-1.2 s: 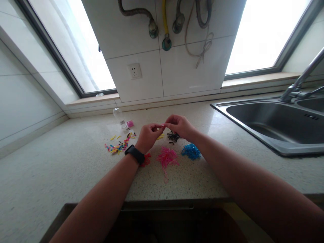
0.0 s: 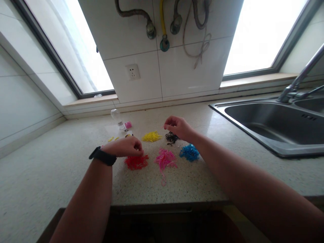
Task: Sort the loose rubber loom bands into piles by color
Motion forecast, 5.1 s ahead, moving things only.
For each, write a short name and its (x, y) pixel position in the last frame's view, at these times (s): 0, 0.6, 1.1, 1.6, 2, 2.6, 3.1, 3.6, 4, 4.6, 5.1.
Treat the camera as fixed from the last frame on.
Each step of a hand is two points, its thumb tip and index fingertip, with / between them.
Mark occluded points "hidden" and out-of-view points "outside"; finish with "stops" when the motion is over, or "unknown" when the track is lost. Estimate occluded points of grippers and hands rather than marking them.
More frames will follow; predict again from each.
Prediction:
left hand: (144, 153)/(139, 155) (146, 145)/(138, 151) (146, 143)/(137, 148) (138, 134)/(133, 140) (128, 136)/(125, 137) (127, 141)/(123, 143) (132, 142)/(129, 140) (132, 142)/(131, 141) (132, 142)/(131, 142) (133, 141)/(132, 142) (135, 142)/(135, 142)
right hand: (164, 126)/(165, 127) (175, 131)/(176, 132) (169, 142)/(168, 138) (168, 136)/(168, 135) (168, 136)/(168, 136) (168, 138)/(168, 138) (168, 140)/(168, 140) (167, 141)/(167, 141) (167, 141)/(167, 142) (168, 143)/(167, 143) (166, 145)/(167, 145)

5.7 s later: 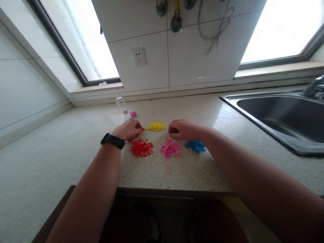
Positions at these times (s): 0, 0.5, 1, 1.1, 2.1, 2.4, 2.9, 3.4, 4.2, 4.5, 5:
small bunch of red loom bands: (142, 129) (143, 129) (146, 130) (146, 130) (147, 130) (148, 130) (148, 130) (149, 131) (150, 131) stops
left hand: (143, 131)/(141, 131) (144, 130)/(142, 131) (146, 131)/(144, 131) (146, 131)/(145, 131) (148, 132)/(146, 131) (148, 132)/(146, 131) (148, 132)/(146, 131) (149, 132)/(147, 131) (150, 132)/(148, 132) stops

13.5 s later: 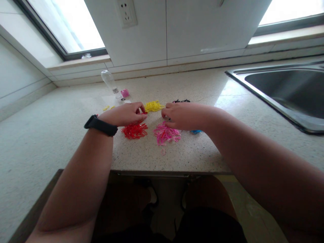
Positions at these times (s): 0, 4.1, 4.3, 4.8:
pile of pink loom bands: (167, 134) (165, 142) stops
right hand: (166, 123)/(166, 119) (168, 130)/(164, 128) (169, 130)/(167, 131) (169, 132)/(165, 134)

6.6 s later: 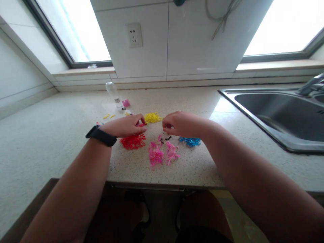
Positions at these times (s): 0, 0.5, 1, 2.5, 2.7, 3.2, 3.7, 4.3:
right hand: (167, 130)/(168, 132) (173, 133)/(171, 133) (177, 130)/(171, 130) (175, 124)/(170, 123) (177, 122)/(173, 122) (176, 124)/(176, 123) stops

